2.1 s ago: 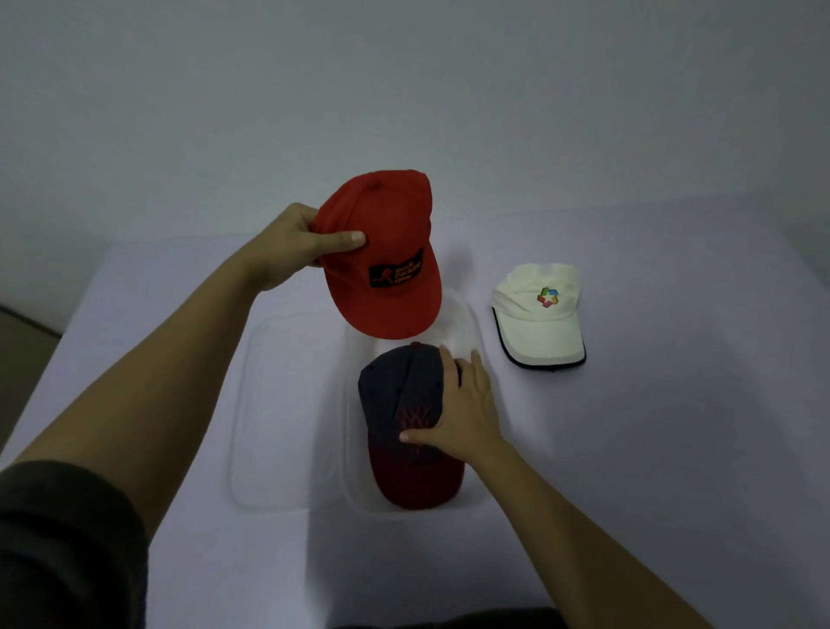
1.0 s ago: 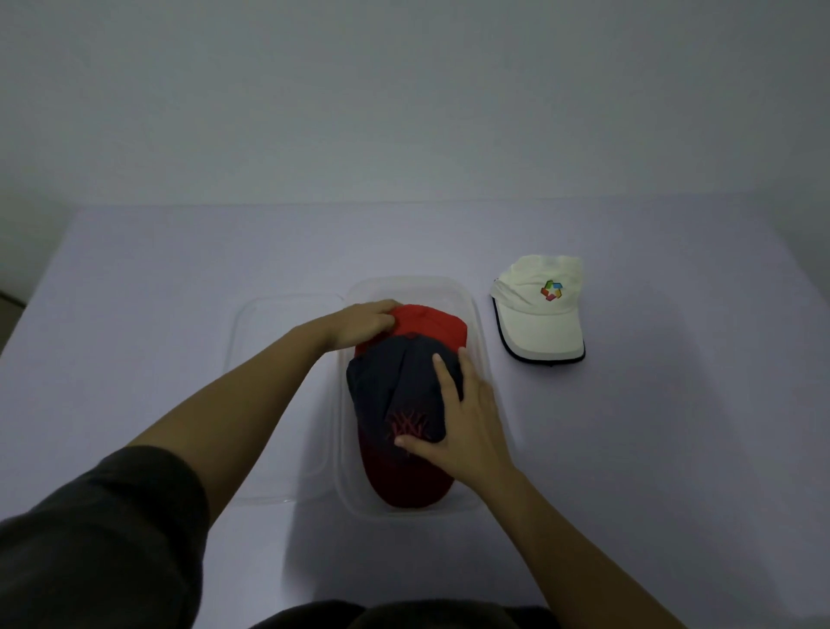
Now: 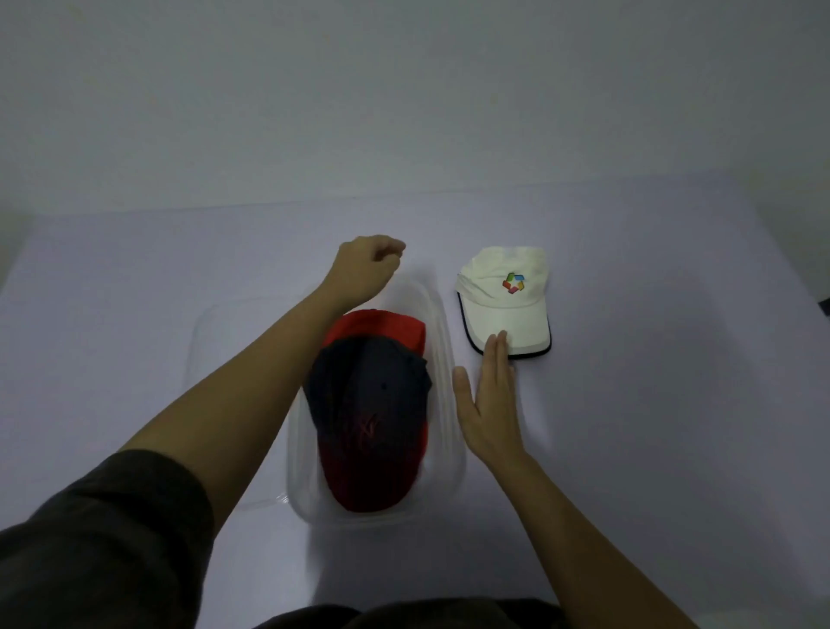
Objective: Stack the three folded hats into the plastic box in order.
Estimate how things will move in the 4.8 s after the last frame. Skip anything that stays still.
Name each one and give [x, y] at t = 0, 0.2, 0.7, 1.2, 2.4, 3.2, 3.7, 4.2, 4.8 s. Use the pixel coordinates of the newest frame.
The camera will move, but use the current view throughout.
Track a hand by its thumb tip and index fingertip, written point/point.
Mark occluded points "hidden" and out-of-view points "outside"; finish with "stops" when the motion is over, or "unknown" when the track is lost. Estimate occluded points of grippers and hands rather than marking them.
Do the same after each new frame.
red cap: [379, 327] [379, 327] [379, 327] [379, 327] [379, 327] [344, 326] stops
white visor with colorful logo: [506, 300] [506, 300] [515, 309] [530, 295] [343, 252] [332, 244] [363, 289] [370, 295] [358, 299]
left hand: [390, 256]/[401, 244] [466, 263]/[448, 243] [505, 293]/[488, 280] [517, 279]/[520, 265] [285, 293]/[320, 256] [289, 240]/[283, 240] [315, 314]/[344, 301] [331, 319]/[339, 323] [312, 294]/[312, 305]
right hand: [456, 369]/[496, 334] [506, 378]/[544, 351] [520, 392]/[545, 367] [553, 336]/[549, 325] [362, 317]/[371, 292] [343, 404]/[380, 314] [344, 425]/[375, 328] [340, 408]/[381, 313] [345, 399]/[395, 321]

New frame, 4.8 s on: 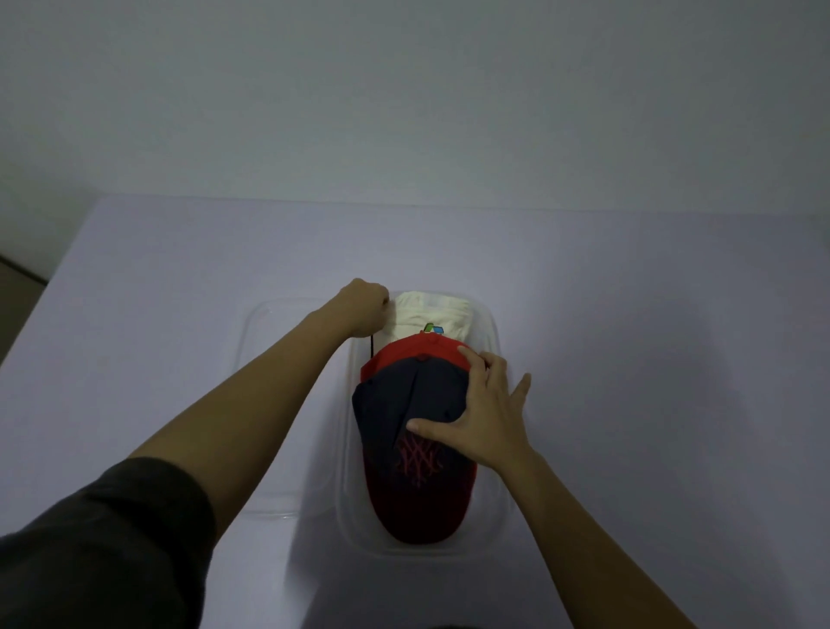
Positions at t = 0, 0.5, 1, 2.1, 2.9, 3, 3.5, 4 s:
navy cap with red brim: [415, 441] [417, 441] [421, 440] [426, 434] [430, 440] [430, 440] [433, 439] [426, 443]
clear plastic lid: [309, 421] [309, 421] [309, 421] [309, 421] [309, 421] [309, 421] [309, 421] [289, 407]
left hand: [377, 304]/[374, 314] [391, 320]/[387, 313] [393, 340]/[388, 350] [424, 363]/[418, 348] [414, 361]/[406, 331] [391, 372]/[377, 340] [404, 398]/[373, 365] [237, 440]/[198, 451]
right hand: [410, 421]/[462, 342] [412, 415]/[459, 340] [465, 346]/[464, 337] [457, 340]/[458, 341] [481, 346]/[481, 327] [478, 374]/[484, 346] [483, 409]/[507, 372] [500, 456]/[503, 422]

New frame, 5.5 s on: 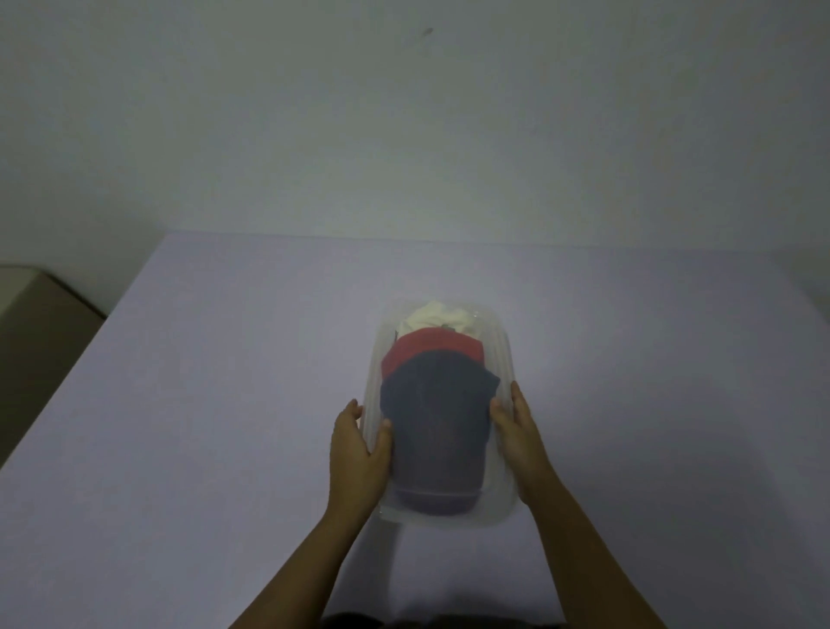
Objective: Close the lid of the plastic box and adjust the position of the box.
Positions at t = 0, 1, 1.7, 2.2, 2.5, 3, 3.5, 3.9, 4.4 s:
red cap: [434, 341] [434, 341] [434, 341] [434, 341] [434, 341] [434, 341] [431, 340] [454, 326] [593, 273]
navy cap with red brim: [438, 425] [438, 425] [438, 425] [438, 425] [438, 425] [438, 425] [437, 422] [447, 408] [520, 328]
white visor with colorful logo: [438, 318] [438, 318] [438, 318] [438, 318] [438, 318] [438, 318] [437, 316] [472, 304] [620, 274]
clear plastic lid: [438, 399] [437, 401] [437, 398] [437, 397] [436, 402] [437, 403] [438, 397] [451, 387] [529, 314]
clear plastic box: [438, 415] [438, 415] [438, 415] [438, 415] [438, 415] [438, 415] [439, 411] [454, 401] [528, 332]
left hand: [387, 420]/[359, 398] [386, 425]/[362, 398] [391, 420]/[367, 391] [391, 414]/[372, 405] [413, 333]/[395, 304] [414, 328]/[398, 302] [370, 407]/[331, 408] [384, 442]/[373, 441] [440, 288]/[437, 301]
right hand: [493, 396]/[513, 378] [489, 403]/[507, 387] [484, 397]/[505, 381] [481, 396]/[507, 369] [483, 396]/[508, 370] [485, 397]/[507, 372] [485, 396]/[497, 398] [494, 396]/[496, 404] [631, 301]/[639, 304]

